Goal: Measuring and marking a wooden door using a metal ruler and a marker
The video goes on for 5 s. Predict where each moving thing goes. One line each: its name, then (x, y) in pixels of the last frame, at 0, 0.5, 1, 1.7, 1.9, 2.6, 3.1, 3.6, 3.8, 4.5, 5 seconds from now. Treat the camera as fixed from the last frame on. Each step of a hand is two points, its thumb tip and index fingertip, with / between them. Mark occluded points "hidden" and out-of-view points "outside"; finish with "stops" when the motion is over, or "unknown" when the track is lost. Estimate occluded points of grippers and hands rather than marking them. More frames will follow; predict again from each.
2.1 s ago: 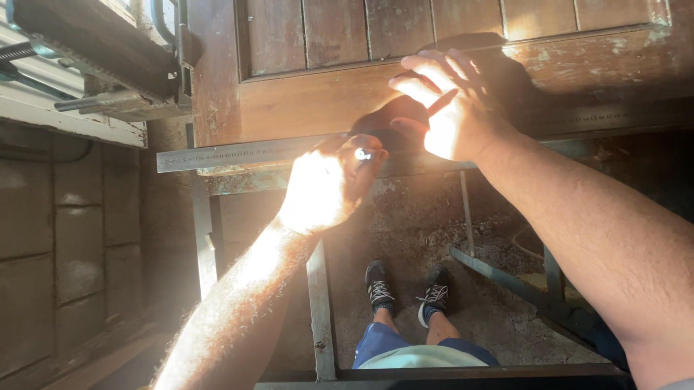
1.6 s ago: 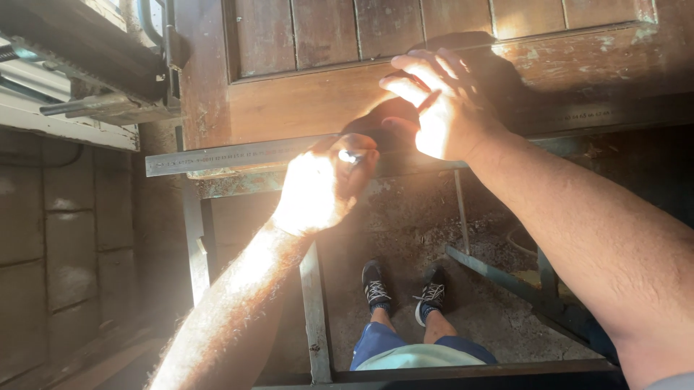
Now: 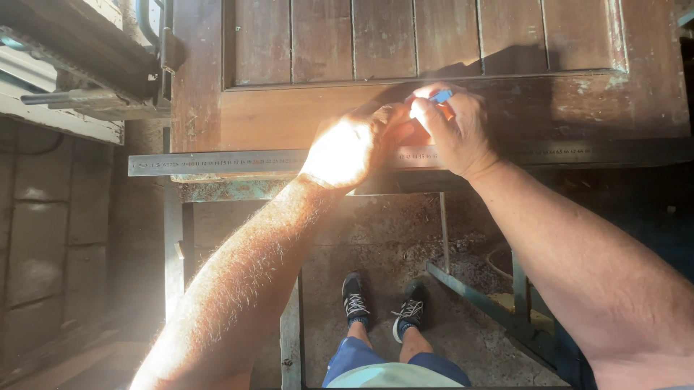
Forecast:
blue and white marker: (434, 100) (447, 99) (454, 92) (456, 113) (412, 170) (399, 166) (402, 165) (417, 163) (426, 163) (473, 166) (503, 169)
left hand: (404, 130)/(402, 121) (414, 132)/(411, 119) (371, 114)/(360, 88) (362, 111)/(335, 106) (361, 112)/(337, 104) (359, 112)/(337, 107) (360, 111)/(336, 106) (360, 109)/(337, 106) (360, 109)/(338, 108) (364, 111)/(339, 109) (367, 112)/(338, 111)
right hand: (416, 102)/(411, 95) (421, 101)/(420, 113) (426, 96)/(435, 118) (435, 114)/(450, 139) (406, 165)/(404, 158) (389, 166)/(388, 160) (404, 167)/(393, 160) (411, 170)/(409, 162) (415, 171)/(419, 170) (451, 171)/(453, 167) (481, 173)/(480, 167)

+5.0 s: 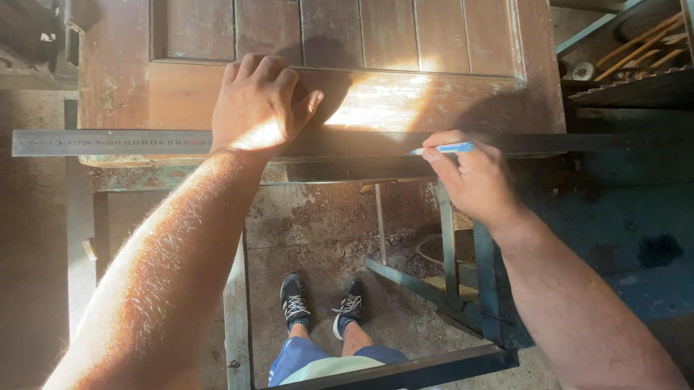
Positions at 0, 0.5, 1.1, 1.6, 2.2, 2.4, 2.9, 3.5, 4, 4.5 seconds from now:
blue and white marker: (442, 149) (451, 154) (429, 148) (429, 148) (429, 147) (435, 144) (444, 145) (446, 147) (466, 143) (476, 143)
right hand: (425, 153)/(423, 149) (433, 156)/(430, 152) (412, 151)/(410, 149) (412, 152)/(406, 154) (408, 154)/(405, 151) (408, 151)/(413, 149) (416, 148)/(424, 148) (425, 151)/(423, 150) (442, 148)/(443, 149) (449, 148)/(454, 148)

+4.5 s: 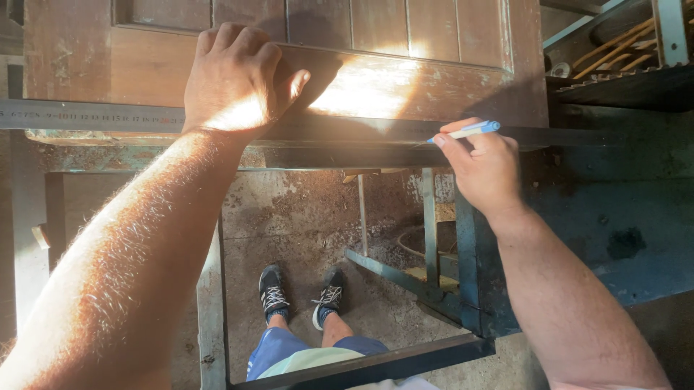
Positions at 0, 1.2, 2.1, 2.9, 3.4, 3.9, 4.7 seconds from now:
blue and white marker: (464, 132) (466, 133) (481, 128) (469, 136) (483, 134) (496, 133) (468, 130)
left hand: (306, 73)/(269, 68) (305, 74)/(270, 68) (340, 96)/(311, 71) (426, 121)/(402, 87) (421, 123)/(398, 88) (421, 121)/(394, 92) (424, 119)/(399, 90)
right hand: (437, 136)/(442, 136) (447, 137)/(442, 136) (459, 134)/(458, 136) (446, 139)/(447, 137) (462, 136)/(462, 134) (473, 136)/(475, 133) (448, 135)/(454, 132)

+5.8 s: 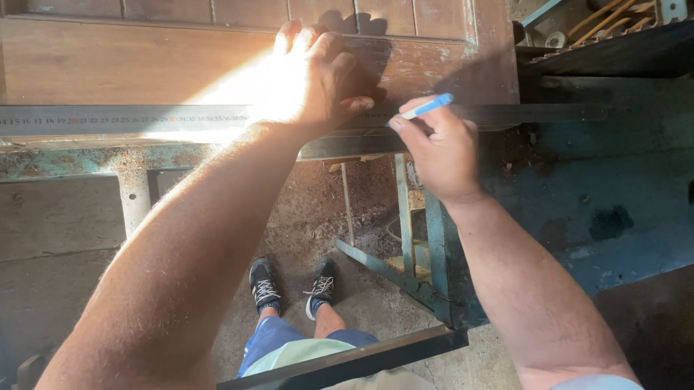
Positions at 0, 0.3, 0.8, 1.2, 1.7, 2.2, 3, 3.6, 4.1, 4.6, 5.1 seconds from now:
blue and white marker: (421, 109) (443, 110) (435, 115) (477, 112) (480, 108) (501, 113) (531, 116) (515, 112) (471, 113) (559, 117) (545, 115)
left hand: (375, 103)/(345, 71) (373, 104)/(344, 72) (375, 104)/(344, 71) (376, 108)/(353, 71) (410, 110)/(391, 69) (439, 111)/(423, 70) stops
right hand: (400, 119)/(406, 113) (411, 118)/(418, 115) (407, 121)/(413, 118) (452, 117)/(457, 114) (455, 116)/(459, 116) (474, 119)/(476, 116) (502, 118)/(503, 117) (488, 117)/(493, 113) (450, 120)/(457, 113) (530, 118)/(537, 114) (520, 118)/(527, 113)

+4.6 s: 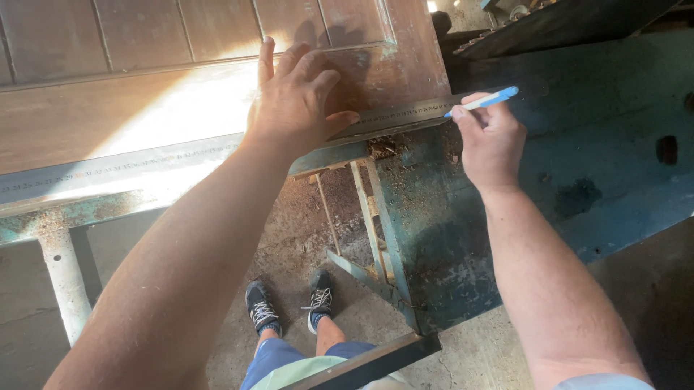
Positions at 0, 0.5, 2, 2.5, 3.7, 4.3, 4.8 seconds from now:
blue and white marker: (481, 103) (465, 104) (492, 276) (446, 362) (425, 343) (442, 300) (452, 299)
left hand: (360, 114)/(337, 79) (359, 114)/(337, 78) (330, 79)/(335, 80) outside/(427, 330) (434, 330)/(431, 342) (451, 288)/(443, 298) (461, 287)/(455, 296)
right hand: (454, 109)/(460, 103) (442, 111)/(447, 105) (470, 282)/(453, 271) (430, 357)/(422, 340) (424, 102)/(421, 94) (404, 114)/(415, 88) (405, 115)/(414, 85)

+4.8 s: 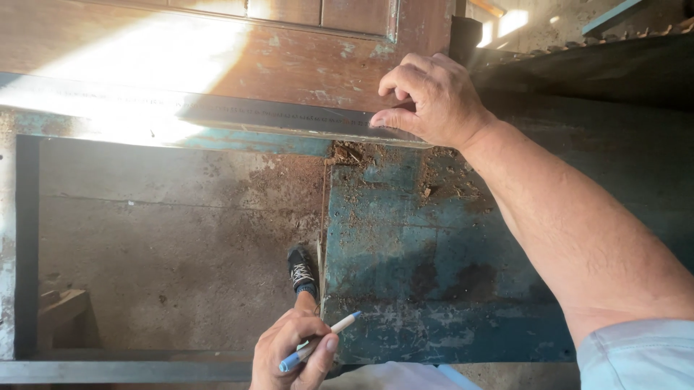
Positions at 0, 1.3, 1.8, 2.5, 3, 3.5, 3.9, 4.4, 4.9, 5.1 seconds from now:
blue and white marker: (320, 341) (228, 137) (231, 133) (291, 141) (383, 145) (405, 149) (405, 154) (419, 158) (395, 160) (403, 161)
left hand: (334, 333)/(329, 339) (258, 124)/(257, 130) (259, 121)/(258, 128) (318, 131)/(310, 133) (408, 145)/(395, 140) (430, 149)/(421, 141) (430, 150)/(425, 143) (444, 154)/(438, 144) (421, 152)/(414, 147) (424, 153)/(418, 147)

